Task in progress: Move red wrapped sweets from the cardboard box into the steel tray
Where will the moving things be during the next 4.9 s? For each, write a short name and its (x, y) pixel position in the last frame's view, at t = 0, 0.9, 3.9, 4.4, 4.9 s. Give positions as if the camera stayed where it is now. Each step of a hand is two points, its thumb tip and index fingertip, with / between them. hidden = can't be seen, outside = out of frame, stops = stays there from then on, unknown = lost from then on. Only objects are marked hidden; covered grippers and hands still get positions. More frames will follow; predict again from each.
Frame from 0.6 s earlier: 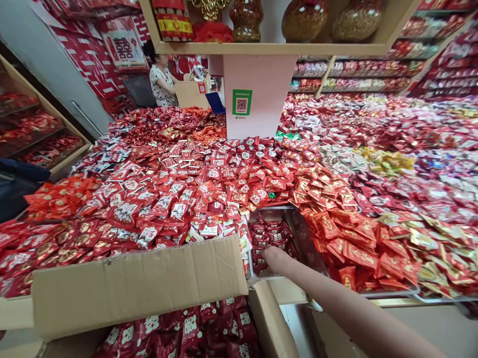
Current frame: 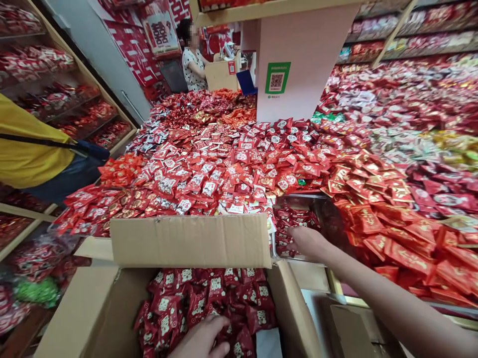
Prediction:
left hand: (223, 343)/(231, 324) (276, 319)/(270, 297) unknown
right hand: (292, 245)/(293, 241) (272, 318)/(265, 290) (288, 223)/(289, 220) (287, 224)/(288, 222) (326, 251)/(328, 265)

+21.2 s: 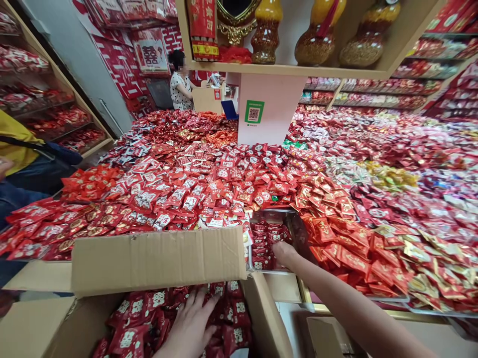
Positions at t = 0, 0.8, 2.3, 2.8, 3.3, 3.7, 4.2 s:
dark red wrapped sweet: hidden (199, 297) hidden hidden (250, 311) (261, 302) (253, 314)
left hand: (208, 327)/(218, 299) (205, 298)/(209, 288) unknown

